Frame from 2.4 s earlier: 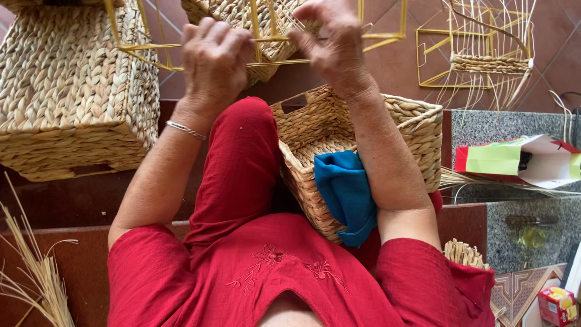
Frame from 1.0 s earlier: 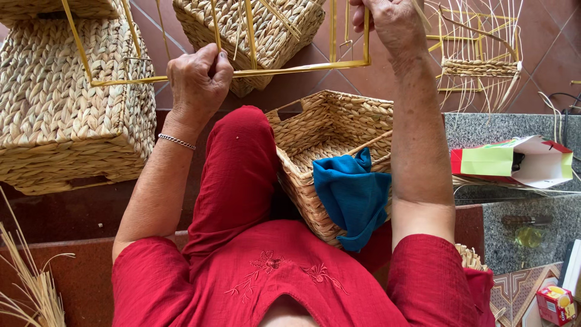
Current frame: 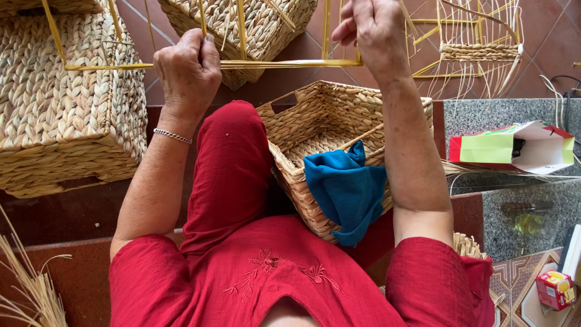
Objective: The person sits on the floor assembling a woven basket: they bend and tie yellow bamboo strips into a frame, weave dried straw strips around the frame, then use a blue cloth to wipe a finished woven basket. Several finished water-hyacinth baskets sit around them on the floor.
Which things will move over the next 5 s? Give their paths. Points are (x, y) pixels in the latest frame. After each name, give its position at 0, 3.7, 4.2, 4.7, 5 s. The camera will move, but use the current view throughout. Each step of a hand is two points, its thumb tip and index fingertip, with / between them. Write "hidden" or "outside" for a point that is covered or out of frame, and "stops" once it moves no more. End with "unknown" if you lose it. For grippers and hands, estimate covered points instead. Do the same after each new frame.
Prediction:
yellow wire basket frame: (218, 36) (208, 49) (201, 20) (312, 11) (330, 10)
woven water-hyacinth basket: (336, 154) (443, 144) (460, 116) stops
blue cloth: (345, 191) (493, 142) (507, 83) stops
left hand: (204, 36)/(208, 50) (278, 56)/(274, 66) (323, 1)/(288, 18) (278, 14)/(256, 35) (212, 8)/(219, 23)
right hand: outside/(343, 15) (384, 91)/(396, 89) (324, 42)/(301, 53) (395, 11)/(368, 5) (416, 19)/(391, 17)

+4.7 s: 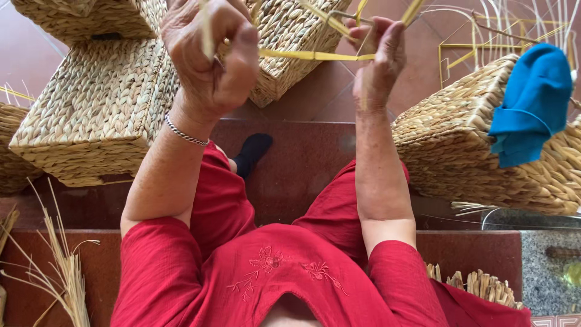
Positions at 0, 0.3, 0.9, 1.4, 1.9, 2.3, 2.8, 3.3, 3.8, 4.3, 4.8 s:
yellow wire basket frame: (304, 27) (323, 26) outside outside outside (263, 6) (259, 14) (246, 15) (240, 23) (239, 42) (235, 40)
left hand: (252, 25)/(236, 44) (207, 23)/(218, 38) outside (272, 51)/(268, 29) (281, 40)/(277, 34) (282, 47)/(284, 36) (284, 62)/(283, 56) (275, 54)/(276, 44) (283, 64)/(283, 49) (317, 103)/(310, 98) (304, 113)/(305, 114)
right hand: (398, 28)/(372, 23) (418, 35)/(394, 34) (360, 12)/outside (343, 31)/(367, 3) (304, 45)/(317, 33) (297, 44)/(313, 45) (303, 48)/(316, 39) (345, 34)/(349, 24) (340, 44)/(349, 18) (342, 40)/(334, 43) (356, 35)/(344, 40)

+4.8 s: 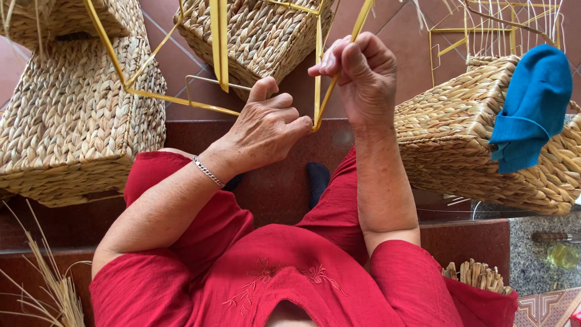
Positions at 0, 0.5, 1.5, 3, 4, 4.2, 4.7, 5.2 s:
yellow wire basket frame: (222, 55) (217, 64) (205, 60) (214, 46) (207, 34) (206, 31) (208, 33) (215, 39)
left hand: (301, 128)/(302, 129) (316, 140)/(297, 140) (308, 119)/(294, 113) (213, 78)/(212, 77) (229, 85)/(221, 88) (232, 87)/(227, 89) (237, 91)/(232, 91) (230, 85)/(227, 86)
right hand: (357, 49)/(344, 52) (343, 55)/(326, 54) (327, 56)/(313, 44) (297, 32)/(296, 32) outside outside unknown

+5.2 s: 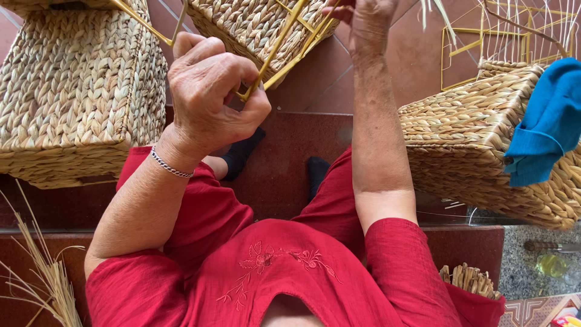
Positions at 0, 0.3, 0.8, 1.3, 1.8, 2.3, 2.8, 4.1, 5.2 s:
yellow wire basket frame: (231, 27) (208, 10) outside outside outside outside outside (291, 27) (290, 14)
left hand: (248, 81)/(247, 83) (240, 75)/(235, 80) (257, 72)/(248, 75) (278, 79)/(246, 87) (276, 110)/(255, 110) (283, 96)/(265, 100) (263, 92)/(273, 76) (297, 62)/(299, 51) outside
right hand: outside (325, 11)/(310, 4) (307, 17)/(305, 25) (297, 43)/(302, 48) (296, 46)/(309, 54) (305, 48)/(317, 55) (315, 43)/(302, 53) (397, 37)/(375, 38) (361, 48)/(346, 51)

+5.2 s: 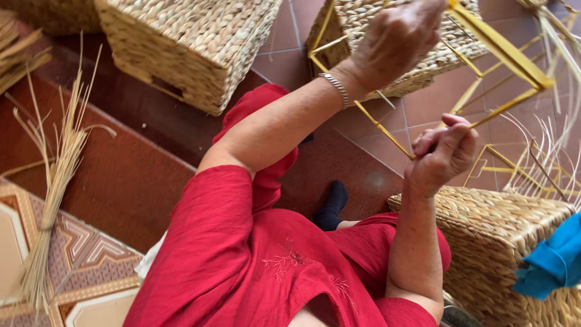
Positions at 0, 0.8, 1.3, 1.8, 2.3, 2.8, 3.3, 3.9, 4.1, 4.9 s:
yellow wire basket frame: (427, 73) (418, 45) (420, 95) (430, 81) (421, 55) (424, 57) (420, 66) (412, 71) (407, 63) (398, 94)
left hand: (440, 13)/(441, 5) (474, 7)/(465, 1) (403, 86)/(401, 87) (366, 93)/(364, 98) (388, 94)/(370, 90) (386, 92)/(367, 94) (400, 27)/(411, 40) (323, 27)/(316, 37) (311, 11)/(303, 28) (428, 113)/(446, 106)
right hand: (465, 128)/(448, 123) (502, 119)/(478, 114) (498, 148)/(478, 135) (448, 148)/(434, 135) (467, 148)/(450, 135) (465, 145)/(449, 130) (441, 143)/(422, 133) (398, 140)/(388, 131) (392, 139)/(387, 131) (431, 168)/(398, 161)

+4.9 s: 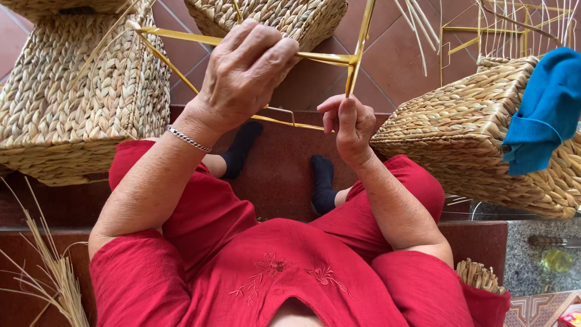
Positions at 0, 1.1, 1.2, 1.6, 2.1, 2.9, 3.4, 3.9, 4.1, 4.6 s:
yellow wire basket frame: (263, 55) (270, 83) (272, 87) (268, 100) (270, 88) (271, 88) (265, 95) (266, 95) (267, 93) (271, 93)
left hand: (292, 58)/(297, 44) (311, 130)/(302, 128) (310, 131)/(303, 128) (316, 136)/(323, 128) (333, 143)/(333, 146) (336, 148)/(329, 146) (330, 142)/(325, 140) (332, 141)/(328, 137) (333, 136)/(328, 130) (336, 127)/(327, 121)
right hand: (350, 101)/(323, 110) (353, 77)/(349, 94) (351, 78)/(349, 96) (360, 84)/(346, 102) (359, 78)/(349, 98) (375, 32)/(357, 44) (370, 61)/(351, 60) (361, 74)/(347, 73) (356, 96)/(341, 91) (351, 111)/(335, 110)

